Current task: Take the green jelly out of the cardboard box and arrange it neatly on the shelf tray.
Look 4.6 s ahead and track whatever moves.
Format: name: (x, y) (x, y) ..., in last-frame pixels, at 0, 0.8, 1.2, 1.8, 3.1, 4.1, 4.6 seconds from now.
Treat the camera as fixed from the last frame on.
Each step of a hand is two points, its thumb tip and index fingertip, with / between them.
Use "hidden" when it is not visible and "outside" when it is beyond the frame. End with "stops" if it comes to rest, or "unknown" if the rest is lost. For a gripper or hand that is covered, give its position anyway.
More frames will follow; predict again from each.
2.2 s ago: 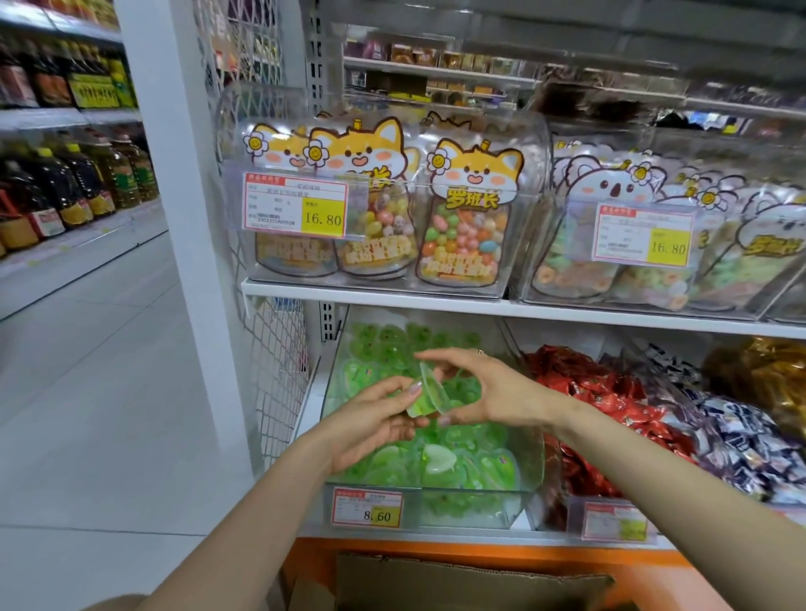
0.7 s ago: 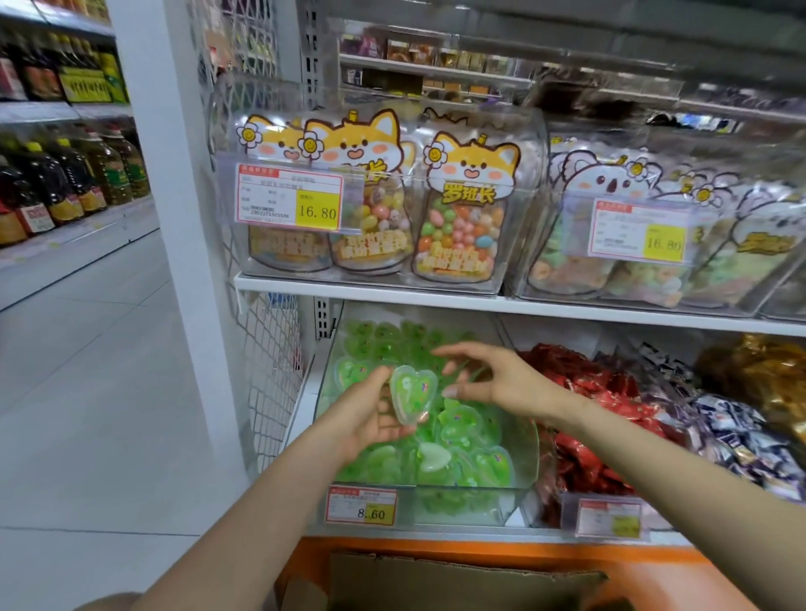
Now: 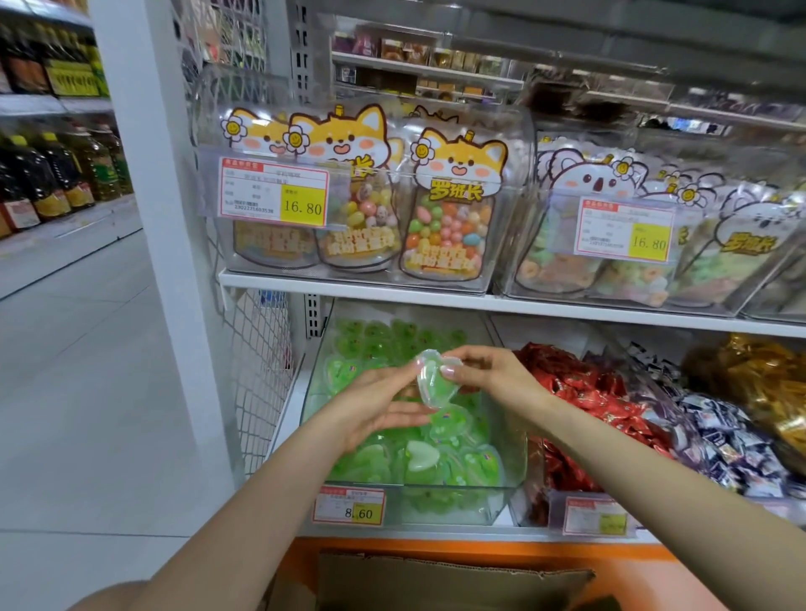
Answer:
green heart-shaped jelly cup: (436, 378) (466, 364) (429, 364) (415, 377) (448, 356) hidden hidden
green heart-shaped jelly cup: hidden hidden (393, 396) (374, 394) (399, 390) (448, 377) (454, 359)
left hand: (430, 363)/(432, 377) (436, 415)/(421, 382) (409, 399)/(394, 378) (383, 395)/(373, 385) (399, 385)/(396, 372) (451, 377)/(436, 371) (421, 368)/(416, 340)
right hand: (438, 373)/(434, 363) (455, 385)/(466, 342) (422, 383)/(426, 344) (401, 397)/(404, 355) (450, 360)/(429, 342) (446, 396)/(443, 358) (453, 373)/(455, 327)

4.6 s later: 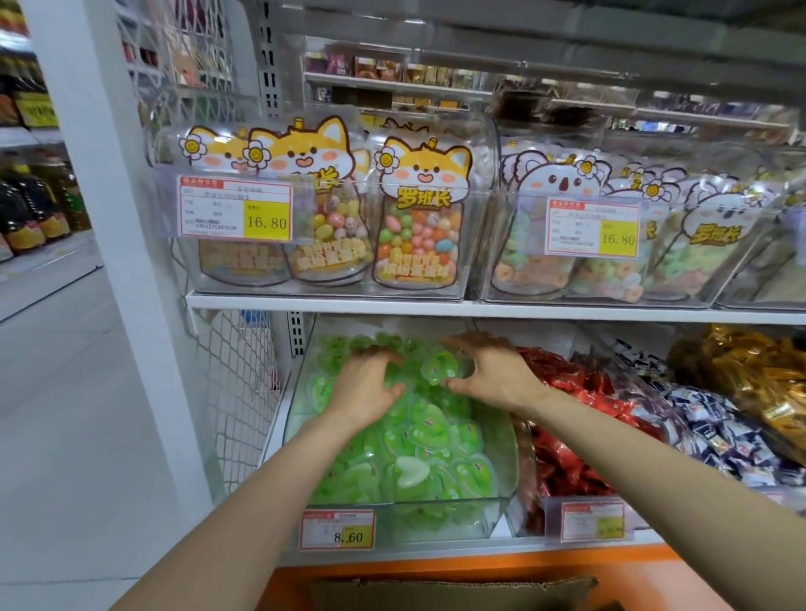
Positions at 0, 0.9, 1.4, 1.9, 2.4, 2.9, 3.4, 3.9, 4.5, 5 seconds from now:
green heart-shaped jelly cup: (440, 368) (429, 398) stops
green heart-shaped jelly cup: hidden hidden hidden hidden hidden hidden (439, 386) (461, 411) (464, 392) (460, 391)
left hand: (407, 380)/(401, 351) (410, 403)/(420, 360) (411, 408)/(420, 360) (413, 398)/(423, 358) (416, 413)/(421, 359) (400, 412)/(410, 359) (433, 402)/(431, 402) (465, 404)/(454, 427) (412, 385)/(414, 371) (403, 380)/(407, 371)
right hand: (439, 382)/(439, 335) (434, 405)/(425, 383) (436, 397)/(424, 376) (438, 397)/(425, 376) (440, 398)/(429, 368) (424, 428)/(418, 392) (436, 386)/(441, 378) (454, 443)/(459, 381) (460, 417)/(456, 369) (457, 407)/(453, 373)

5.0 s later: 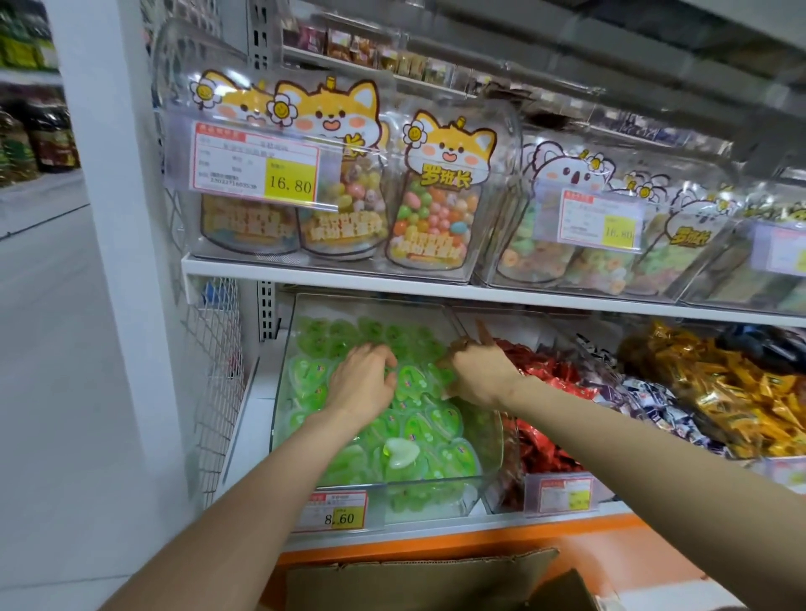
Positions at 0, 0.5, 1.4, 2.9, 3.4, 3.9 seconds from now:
green heart-shaped jelly cup: (401, 454) (402, 453) (388, 398) (351, 409) (315, 404) hidden
green heart-shaped jelly cup: hidden (351, 434) (375, 406) (291, 431) (263, 438) (345, 415)
left hand: (390, 364)/(393, 356) (364, 430)/(365, 414) (408, 407)/(386, 364) (286, 403)/(307, 408) (280, 474)/(284, 417) (361, 412)/(344, 400)
right hand: (439, 392)/(435, 360) (395, 470)/(379, 434) (409, 406)/(401, 390) (335, 428)/(341, 373) (294, 421)/(310, 390) (397, 403)/(369, 361)

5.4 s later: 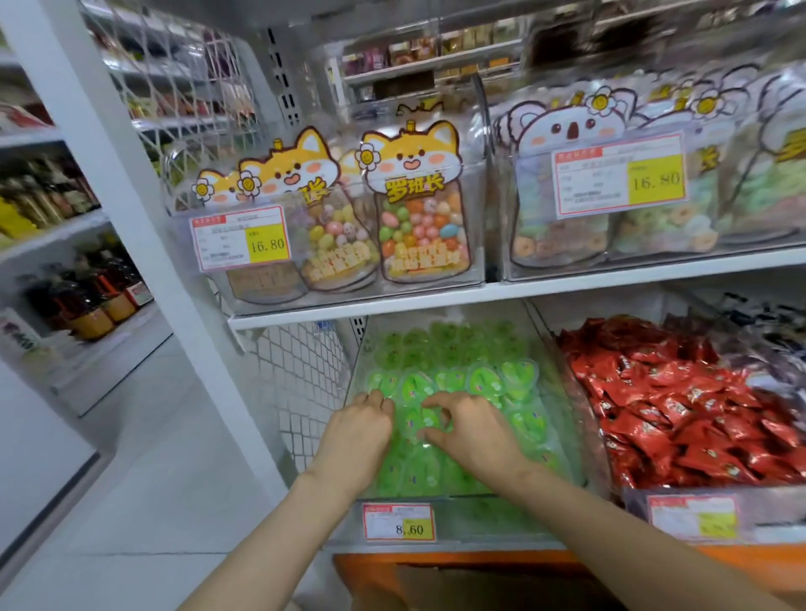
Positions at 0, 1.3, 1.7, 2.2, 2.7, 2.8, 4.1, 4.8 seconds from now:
handful of green jelly cups: hidden hidden hidden hidden hidden hidden outside (435, 445)
left hand: (380, 439)/(382, 414) (420, 468)/(420, 439) outside/(490, 596) outside outside outside outside (447, 471)/(437, 398)
right hand: (413, 426)/(418, 393) (462, 421)/(456, 393) outside outside outside outside outside (585, 593)/(558, 521)

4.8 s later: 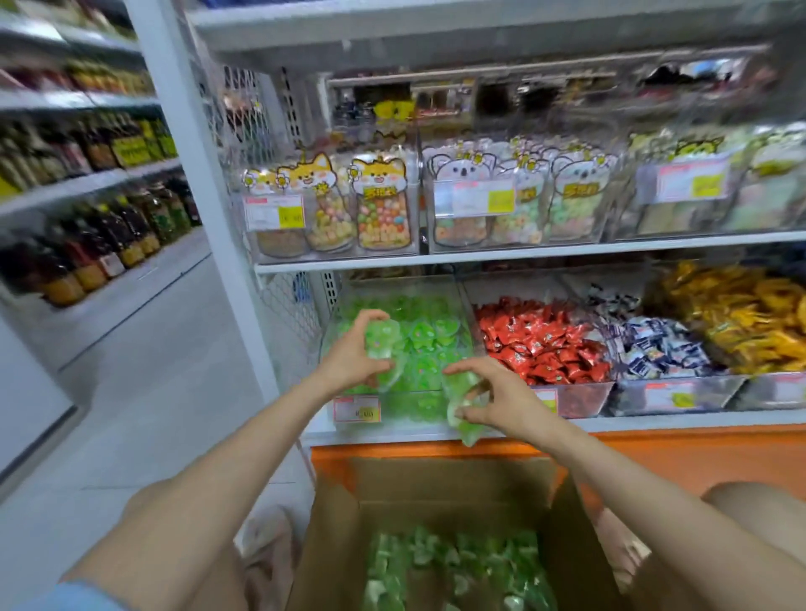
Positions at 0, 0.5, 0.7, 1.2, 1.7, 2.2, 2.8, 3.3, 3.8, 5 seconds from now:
handful of green jelly cups: (383, 349) (380, 294) (381, 302) hidden hidden hidden hidden hidden hidden hidden
green heart-shaped jelly cup: (461, 388) (462, 354) (456, 348) (426, 320) (427, 316) (428, 332) (403, 322) (396, 328) (403, 338) hidden
green heart-shaped jelly cup: (466, 423) (456, 381) (450, 372) (412, 342) (372, 326) (369, 326) (365, 330) (371, 337) (363, 339) (379, 334)
left hand: (389, 363)/(386, 322) (394, 305)/(381, 283) (390, 316)/(378, 286) (427, 371)/(418, 329) (383, 333)/(371, 313) (376, 330)/(364, 308) (383, 332)/(379, 327) (389, 333)/(387, 338) (381, 337)/(371, 342) (378, 318)/(385, 326)
right hand: (456, 416)/(443, 375) (449, 383)/(447, 343) (442, 374)/(440, 336) (411, 345)/(416, 308) (427, 328)/(422, 305) (425, 340)/(425, 318) (412, 332)/(403, 310) (401, 348)/(395, 320) (398, 359)/(407, 331) (402, 347)/(401, 314)

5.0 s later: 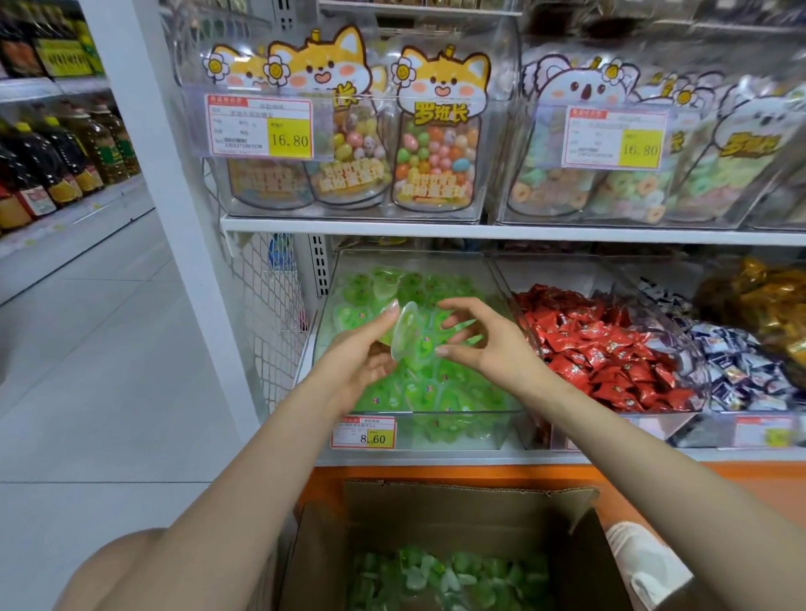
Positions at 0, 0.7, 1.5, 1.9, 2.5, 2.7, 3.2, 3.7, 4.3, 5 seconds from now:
green heart-shaped jelly cup: (403, 333) (449, 355) (451, 359) (451, 375) (453, 358) (450, 356) (450, 350) (451, 350) hidden hidden
green heart-shaped jelly cup: (385, 283) (385, 283) (385, 283) (385, 283) (385, 283) (385, 283) (385, 283) hidden hidden (443, 322)
left hand: (403, 310)/(410, 321) (450, 337)/(460, 347) (445, 346)/(443, 343) (459, 351)/(439, 355) (431, 357)/(423, 325) (430, 353)/(424, 326) (430, 356)/(422, 331) (400, 312)/(387, 285) (396, 291)/(349, 258) (435, 314)/(459, 317)
right hand: (432, 351)/(434, 305) (436, 384)/(446, 320) (439, 375)/(450, 320) (446, 402)/(433, 328) (451, 374)/(458, 329) (443, 361)/(455, 330) (449, 359)/(457, 330) (467, 341)/(461, 318) (507, 315)/(494, 302) (436, 352)/(448, 300)

